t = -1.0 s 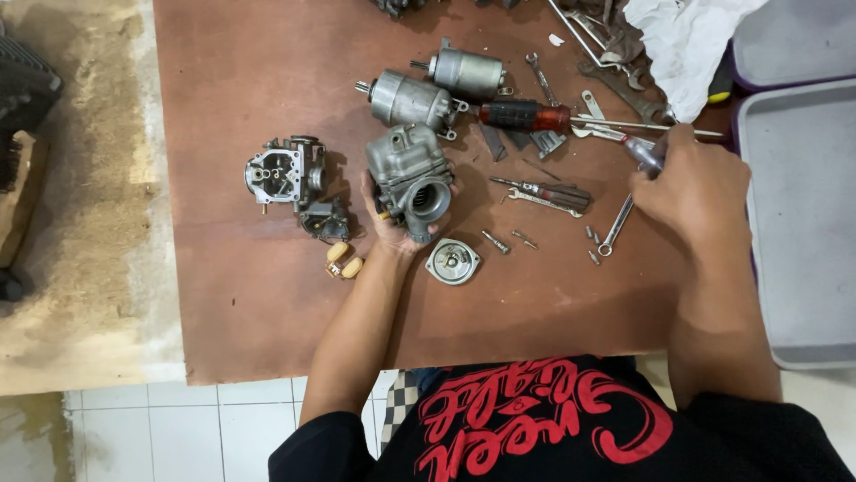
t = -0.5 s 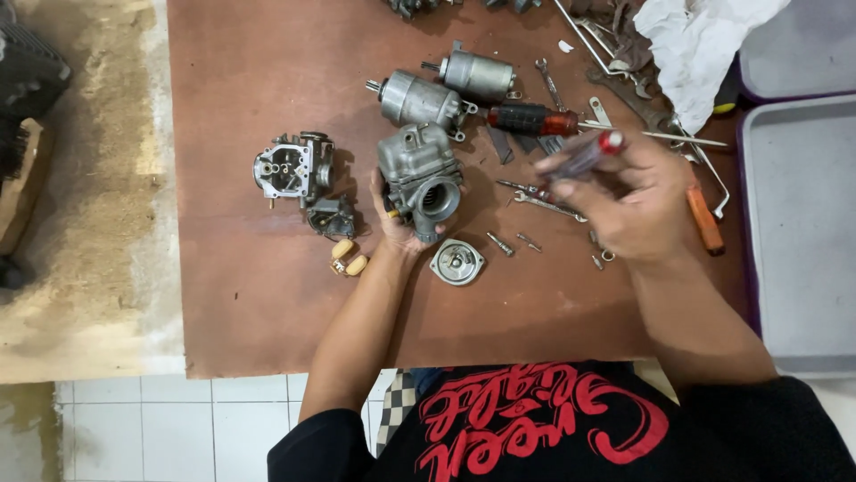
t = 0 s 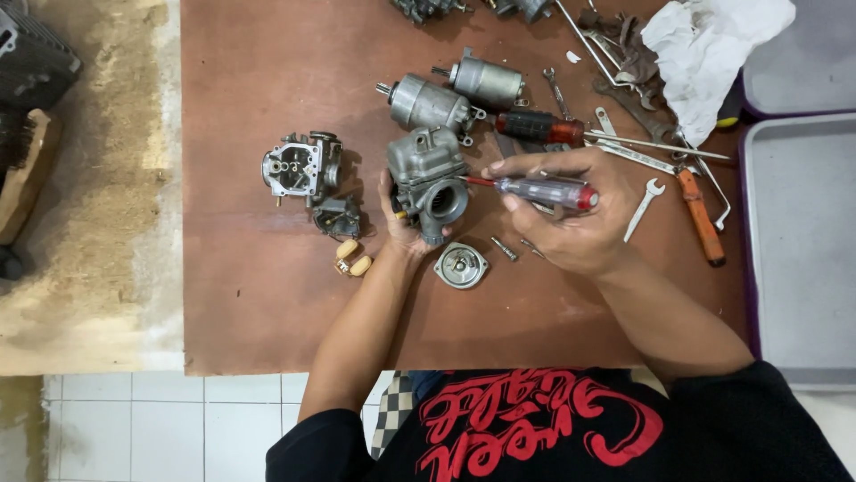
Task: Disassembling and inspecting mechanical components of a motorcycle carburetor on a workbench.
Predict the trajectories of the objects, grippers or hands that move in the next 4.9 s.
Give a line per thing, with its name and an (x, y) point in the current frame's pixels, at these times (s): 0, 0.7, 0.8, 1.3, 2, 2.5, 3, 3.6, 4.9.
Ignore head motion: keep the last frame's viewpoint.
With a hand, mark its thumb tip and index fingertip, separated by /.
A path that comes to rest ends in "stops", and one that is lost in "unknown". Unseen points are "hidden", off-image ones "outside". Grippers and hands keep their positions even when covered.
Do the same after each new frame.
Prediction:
clear-handled screwdriver with red cap: (538, 191) (542, 193) (537, 199) (528, 205) (521, 210) (524, 208) (559, 186) (491, 184) (485, 160)
left hand: (375, 171)/(439, 164) (376, 167)/(443, 164) (375, 166)/(443, 163) (377, 167)/(444, 162) (376, 167)/(444, 160) (376, 168)/(445, 159) (376, 168)/(445, 158) (381, 163)/(452, 161) (379, 153)/(449, 159)
right hand: (498, 199)/(535, 176) (495, 197)/(528, 184) (490, 197)/(522, 185) (496, 202)/(525, 191) (490, 206)/(512, 197) (493, 203)/(515, 195) (525, 183)/(529, 181) (451, 214)/(440, 130) (455, 185)/(431, 138)

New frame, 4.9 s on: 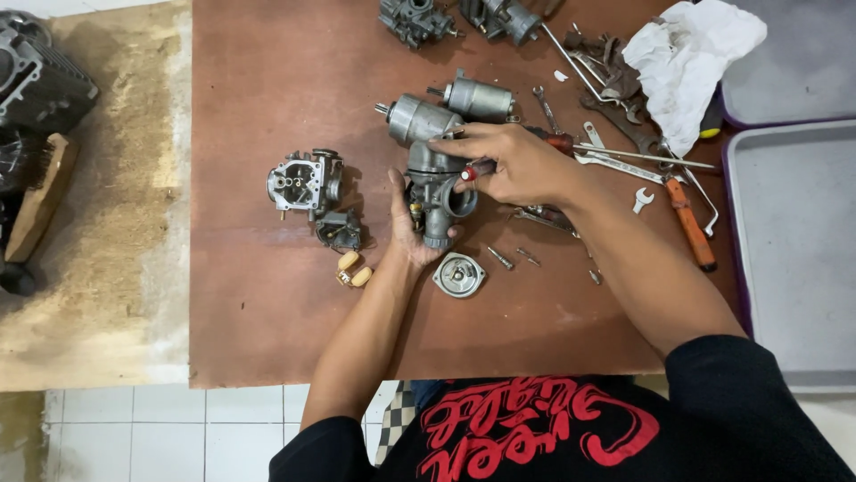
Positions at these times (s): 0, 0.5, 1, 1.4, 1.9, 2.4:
clear-handled screwdriver with red cap: (481, 169) (485, 169) (488, 171) (487, 165) (488, 166) (495, 198)
right hand: (453, 193)/(431, 149) (459, 191)/(434, 151) (461, 196)/(438, 158) (460, 195)/(439, 153) (457, 195)/(438, 157) (467, 201)/(451, 173)

